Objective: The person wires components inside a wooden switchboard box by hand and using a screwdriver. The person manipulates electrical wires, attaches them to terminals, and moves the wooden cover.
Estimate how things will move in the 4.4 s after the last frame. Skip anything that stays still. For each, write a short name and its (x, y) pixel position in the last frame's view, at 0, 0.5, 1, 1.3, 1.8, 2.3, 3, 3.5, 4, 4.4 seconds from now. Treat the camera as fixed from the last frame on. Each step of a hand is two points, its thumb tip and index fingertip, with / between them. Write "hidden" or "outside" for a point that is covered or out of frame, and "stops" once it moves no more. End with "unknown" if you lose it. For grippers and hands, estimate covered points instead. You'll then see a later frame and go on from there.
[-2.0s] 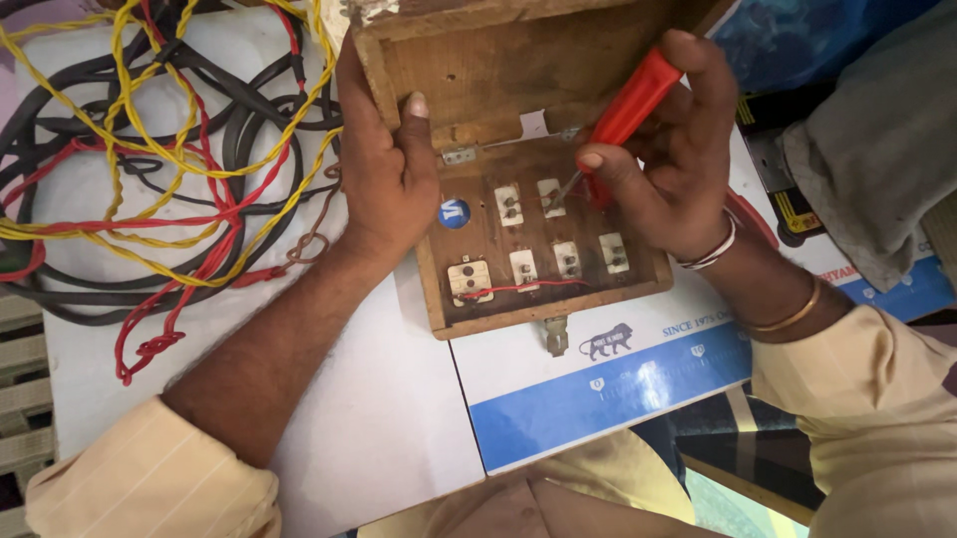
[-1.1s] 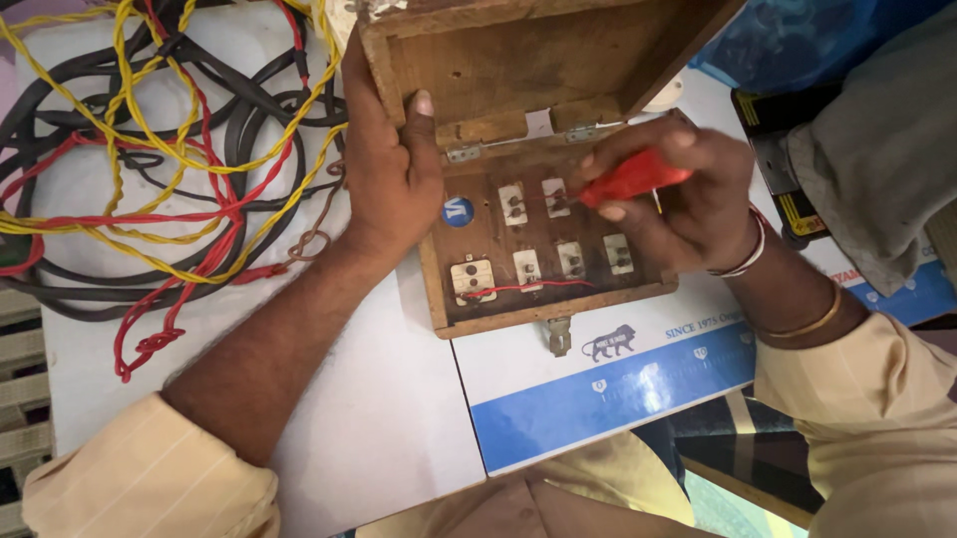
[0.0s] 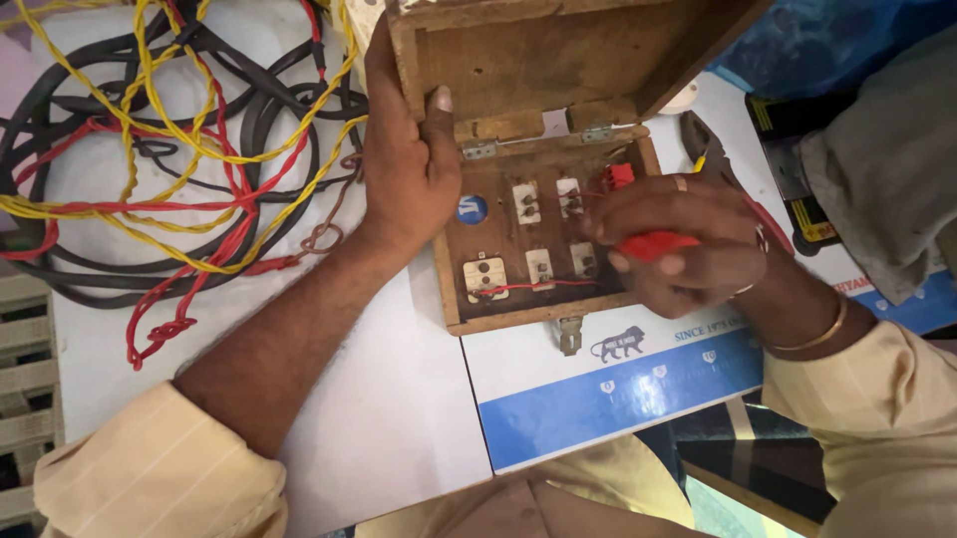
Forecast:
red-handled screwdriver: (643, 244) (652, 250) (640, 238) (647, 260) (650, 295) (634, 297) stops
right hand: (620, 243)/(661, 247) (611, 258)/(654, 258) (618, 242)/(654, 243) (649, 290)/(694, 253) (652, 323)/(659, 296) (646, 333)/(645, 293) (651, 330)/(647, 282) (657, 336)/(651, 281) (653, 334)/(649, 281) (649, 335)/(647, 283)

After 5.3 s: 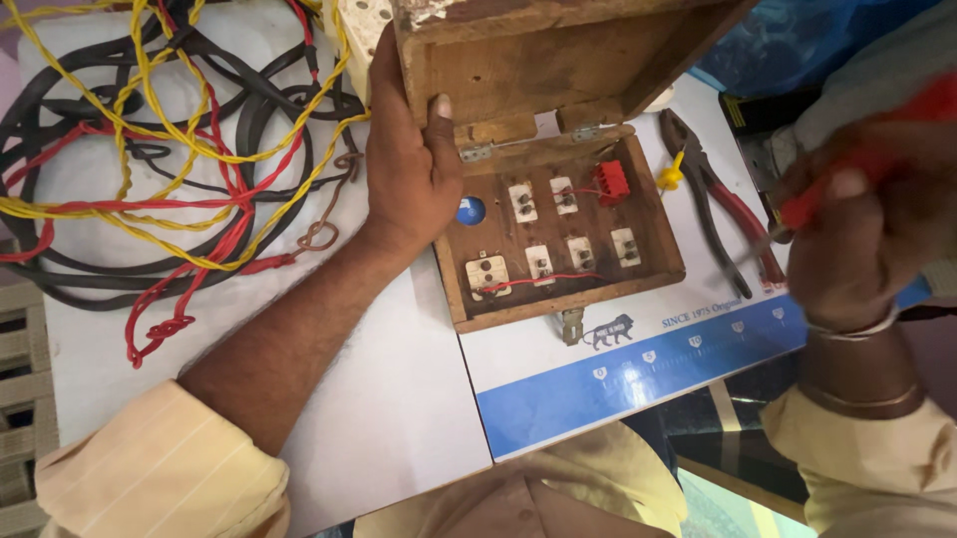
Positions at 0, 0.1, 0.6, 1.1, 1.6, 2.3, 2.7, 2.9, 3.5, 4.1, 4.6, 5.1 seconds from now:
red-handled screwdriver: (830, 187) (789, 166) (634, 179) (635, 180) (681, 80) (630, 111) (620, 103) (612, 106) (601, 120) (597, 121) (607, 121) (595, 125)
right hand: (836, 172)/(832, 140) (794, 179)/(755, 167) (641, 232)/(610, 219) (643, 236)/(606, 219) (667, 116)/outside (610, 139)/(728, 31) (599, 132)/(708, 17) (589, 141)/(699, 19) (585, 162)/(673, 29) (585, 161)/(653, 60) (598, 144)/(660, 60) (586, 160)/(638, 57)

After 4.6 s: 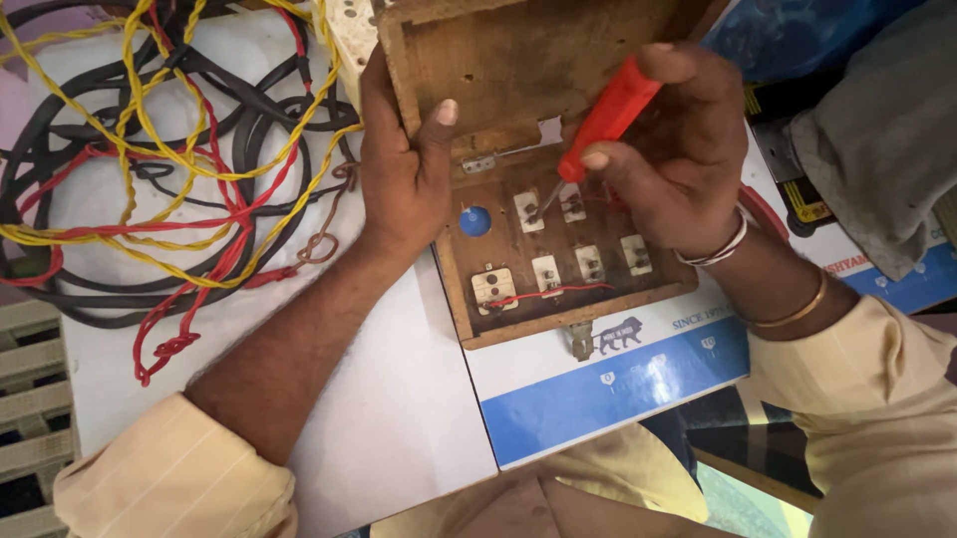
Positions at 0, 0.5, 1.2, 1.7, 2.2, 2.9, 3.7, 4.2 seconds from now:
red-handled screwdriver: (601, 129) (590, 133) (605, 121) (593, 134) (582, 138) (571, 125) (622, 108) (626, 109)
right hand: (594, 151)/(652, 66) (583, 168)/(630, 63) (601, 155)/(660, 49) (592, 162)/(649, 60) (582, 172)/(628, 68) (554, 164)/(614, 44) (615, 150)/(657, 20) (617, 148)/(661, 32)

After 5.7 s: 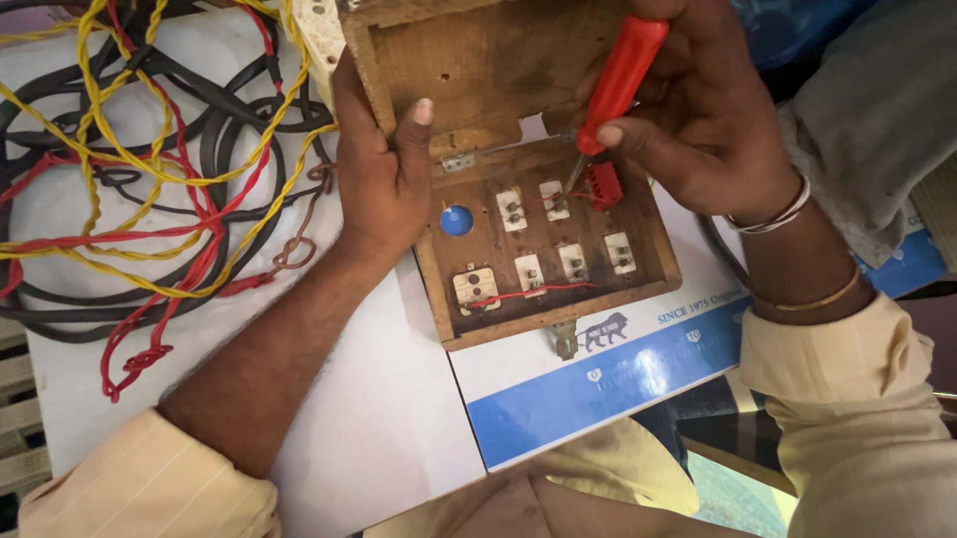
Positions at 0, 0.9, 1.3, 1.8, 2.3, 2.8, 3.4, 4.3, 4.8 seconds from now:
red-handled screwdriver: (613, 100) (613, 98) (613, 97) (610, 100) (607, 105) (604, 111) (605, 111) (608, 108) (594, 111)
right hand: (614, 136)/(642, 14) (602, 127)/(643, 0) (595, 129)/(642, 12) (593, 134)/(640, 19) (596, 145)/(635, 23) (591, 150)/(633, 38) (590, 154)/(637, 38) (587, 149)/(644, 35) (581, 157)/(615, 38)

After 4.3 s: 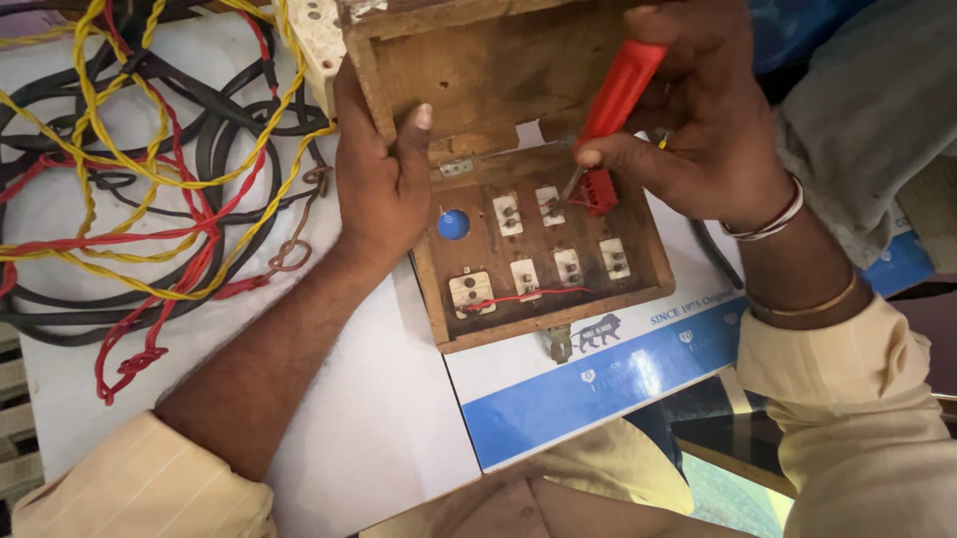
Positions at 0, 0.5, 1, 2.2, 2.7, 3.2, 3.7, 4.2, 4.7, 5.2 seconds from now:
red-handled screwdriver: (610, 112) (596, 114) (604, 112) (558, 147) (585, 183) (524, 232) (517, 231) (643, 198) (603, 268) (663, 194)
right hand: (589, 152)/(647, 40) (582, 160)/(618, 43) (593, 153)/(644, 39) (574, 212)/(547, 187) (605, 246)/(559, 236) (541, 292)/(527, 280) (545, 293)/(529, 280) (616, 226)/(632, 194) (614, 302)/(599, 263) (637, 209)/(661, 184)

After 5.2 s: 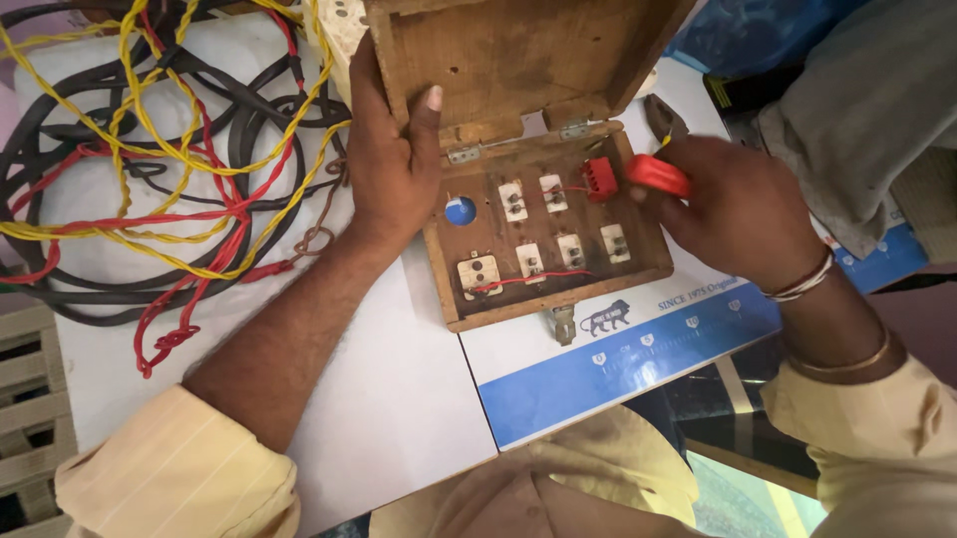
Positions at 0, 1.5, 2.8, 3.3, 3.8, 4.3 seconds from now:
red-handled screwdriver: (661, 178) (643, 211) (647, 158) (639, 101) (630, 106) (669, 76)
hinged wooden switchboard box: (528, 152) (523, 160) (481, 211) (453, 217) (477, 215) (493, 209)
left hand: (427, 95)/(370, 40) (420, 63)/(351, 14) (399, 286)/(296, 228) (313, 337)/(271, 267) (341, 336)/(302, 312) (527, 208)/(557, 178)
right hand: (636, 193)/(658, 169) (629, 222)/(628, 192) (631, 185)/(639, 139) (612, 123)/(622, 98) (606, 130)/(612, 111) (648, 92)/(645, 92)

